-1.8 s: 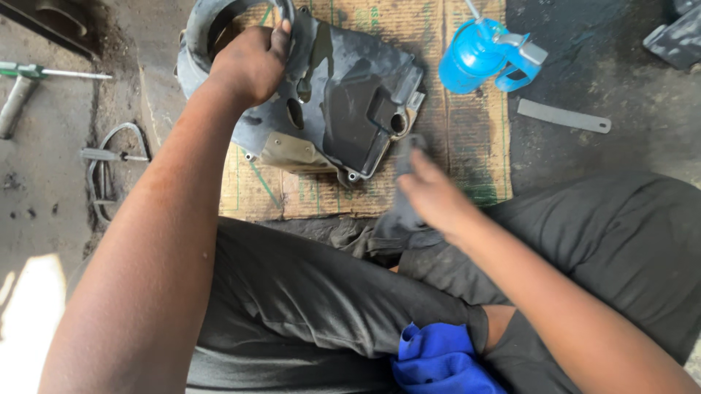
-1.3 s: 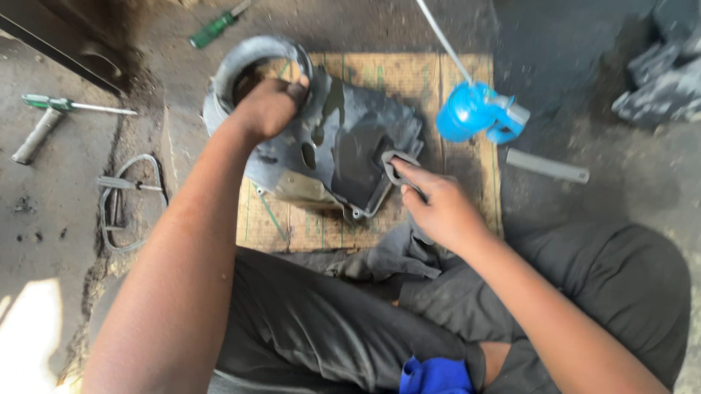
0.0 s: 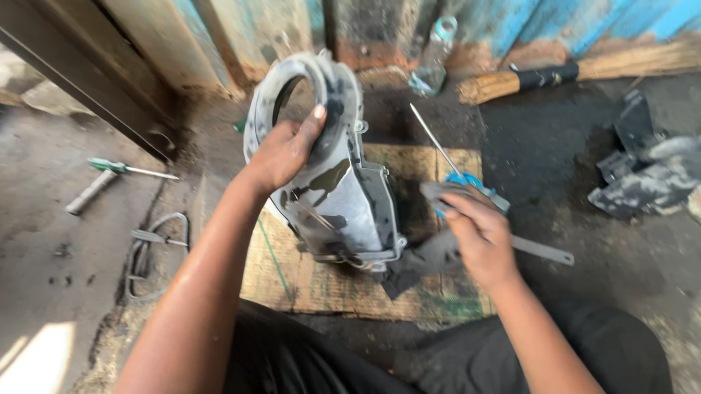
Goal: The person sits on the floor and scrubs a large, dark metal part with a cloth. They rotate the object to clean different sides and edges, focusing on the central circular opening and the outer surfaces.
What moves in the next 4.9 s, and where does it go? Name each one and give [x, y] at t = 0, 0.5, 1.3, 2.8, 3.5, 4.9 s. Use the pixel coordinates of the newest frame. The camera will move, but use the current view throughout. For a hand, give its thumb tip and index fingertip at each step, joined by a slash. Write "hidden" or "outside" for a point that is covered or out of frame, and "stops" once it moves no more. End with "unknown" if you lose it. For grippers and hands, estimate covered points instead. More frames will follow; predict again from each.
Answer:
dark grey metal engine cover with circular opening: [325, 175] [348, 198] [342, 176] [357, 199] [360, 172] [352, 201]
grey cloth rag: [433, 243] [403, 202] [412, 232] [480, 198] [420, 239] [414, 246]
left hand: [320, 111]/[313, 153] [362, 131]/[334, 173] [327, 96]/[323, 139] [342, 108]/[331, 158] [380, 126]/[353, 165] [341, 107]/[338, 148]
right hand: [451, 214]/[447, 199] [415, 223]/[401, 211] [426, 258]/[415, 249] [493, 218]/[476, 200] [435, 248]/[420, 246] [436, 268]/[422, 264]

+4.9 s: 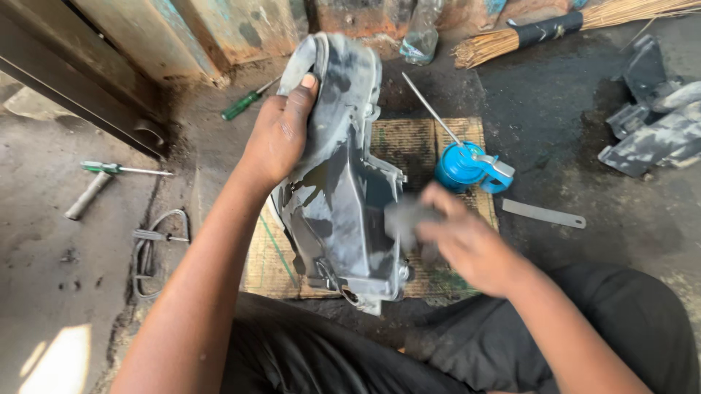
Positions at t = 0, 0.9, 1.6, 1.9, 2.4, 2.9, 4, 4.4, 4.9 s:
dark grey metal engine cover with circular opening: [337, 181] [347, 194] [338, 207] [336, 206] [336, 211] [337, 214] [347, 212] [344, 207] [327, 171]
grey cloth rag: [410, 221] [422, 217] [405, 257] [409, 230] [399, 247] [399, 223] [405, 208] [407, 208] [454, 207]
left hand: [311, 77]/[317, 124] [329, 97]/[334, 94] [333, 103]/[331, 143] [331, 105]/[333, 143] [329, 113]/[338, 130] [336, 110]/[346, 141] [348, 110]/[331, 164] [341, 109]/[334, 156] [276, 83]/[282, 106]
right hand: [434, 242]/[419, 240] [442, 223]/[433, 223] [430, 272]/[408, 271] [430, 245]/[411, 237] [416, 257]/[409, 262] [416, 232]/[407, 235] [421, 230]/[400, 225] [429, 230]/[403, 220] [497, 192]/[474, 159]

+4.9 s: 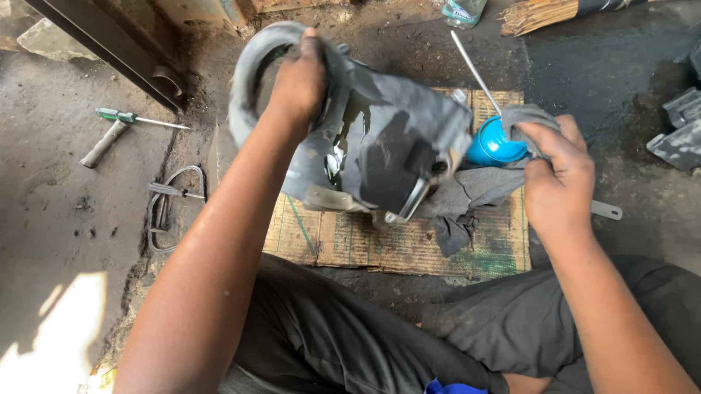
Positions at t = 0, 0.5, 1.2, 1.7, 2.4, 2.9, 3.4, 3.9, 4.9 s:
dark grey metal engine cover with circular opening: [350, 131] [350, 155] [347, 163] [348, 156] [355, 153] [371, 162] [360, 163] stops
grey cloth rag: [487, 177] [445, 192] [439, 193] [451, 185] [413, 170] [409, 202] [411, 194] [397, 167] [410, 191]
left hand: [306, 27]/[307, 56] [308, 78]/[320, 107] [326, 78]/[321, 109] [373, 87]/[347, 117] [357, 95]/[359, 104] [409, 101]/[388, 121] [405, 114]/[381, 131] stops
right hand: [535, 164]/[518, 127] [404, 232]/[377, 212] [459, 192]/[441, 157] [483, 176]/[459, 146] [431, 193]/[402, 179] [435, 223]/[405, 212] [428, 208]/[399, 187] [409, 185]/[381, 172] [414, 208]/[393, 185]

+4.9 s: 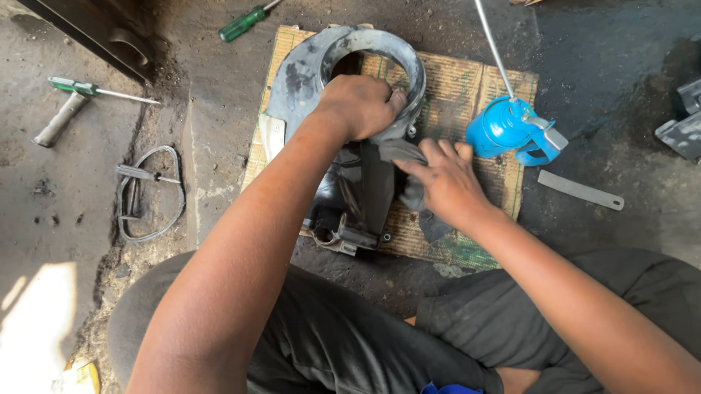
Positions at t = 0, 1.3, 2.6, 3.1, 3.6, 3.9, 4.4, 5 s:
dark grey metal engine cover with circular opening: [350, 144] [347, 145] [349, 144] [355, 144] [357, 147] [356, 144] [348, 145] [367, 127]
grey cloth rag: [411, 177] [435, 181] [431, 189] [433, 190] [430, 200] [432, 196] [425, 184] [509, 160]
left hand: [405, 95]/[379, 107] [403, 92]/[379, 109] [407, 94]/[384, 106] [409, 93]/[385, 106] [410, 95]/[387, 109] [410, 93]/[387, 108] [403, 131]/[383, 112] [400, 62]/[374, 66]
right hand: [414, 196]/[392, 170] [406, 221]/[380, 200] [412, 238]/[384, 233] [402, 242]/[382, 239] [400, 261]/[388, 255] [401, 252]/[385, 250] [450, 182]/[424, 157] [548, 132]/[554, 103]

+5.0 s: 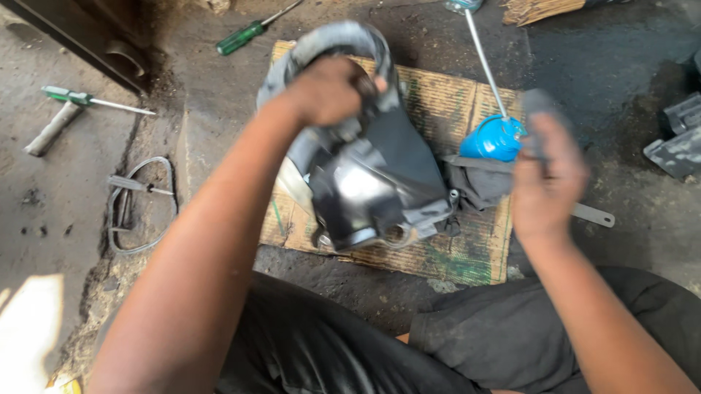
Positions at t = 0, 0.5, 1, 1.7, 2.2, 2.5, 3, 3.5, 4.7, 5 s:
dark grey metal engine cover with circular opening: [356, 142] [321, 102] [347, 131] [351, 155] [364, 172] [381, 171] [345, 141] [346, 147] [350, 151] [352, 150]
grey cloth rag: [493, 175] [550, 198] [487, 203] [438, 131] [449, 152] [470, 217] [459, 222] [480, 194] [458, 211] [454, 228]
left hand: [387, 81]/[363, 84] outside/[312, 21] [355, 35]/[345, 70] [392, 64]/[380, 87] [410, 83]/[395, 95] [418, 81]/[403, 94] [387, 67]/[359, 86] [390, 83]/[363, 99] [386, 81]/[365, 98] [385, 79]/[364, 97]
right hand: [529, 149]/[533, 122] [692, 140]/[652, 148] [480, 172]/[477, 142] [444, 176]/[436, 123] [439, 176]/[448, 116] [478, 179]/[479, 125] [454, 195]/[439, 150] [421, 163]/[400, 136] [461, 152]/[439, 158] [425, 174]/[411, 148]

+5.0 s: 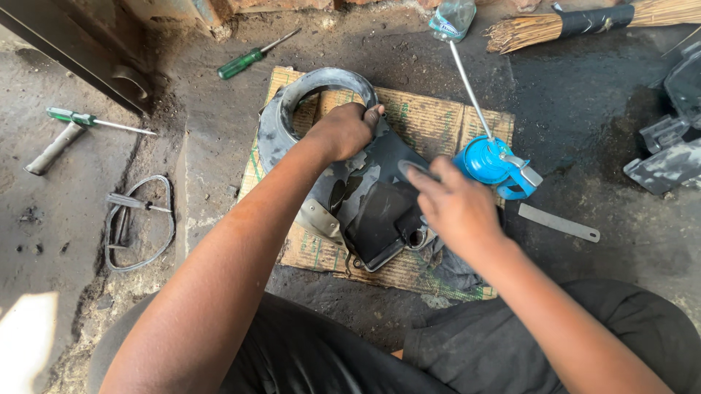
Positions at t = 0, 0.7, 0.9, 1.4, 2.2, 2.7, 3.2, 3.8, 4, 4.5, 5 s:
grey cloth rag: [451, 250] [484, 224] [462, 249] [486, 220] [475, 222] [459, 237] [472, 230] [472, 219] [468, 222] stops
left hand: [383, 105]/[362, 121] [387, 105]/[367, 123] [389, 110]/[368, 129] [382, 105]/[364, 125] [380, 103]/[363, 125] [378, 105]/[359, 124] [379, 105]/[362, 127] [383, 112]/[371, 132] [386, 116]/[374, 136] [379, 116]/[370, 138] [379, 117]/[368, 137]
right hand: [423, 196]/[409, 171] [423, 207]/[395, 184] [425, 176]/[402, 154] [419, 194]/[395, 169] [411, 212]/[389, 190] [387, 260]/[363, 243] [400, 224]/[375, 199] [400, 193]/[378, 175] [408, 181]/[384, 160] [392, 203]/[372, 177] [391, 217]/[364, 192]

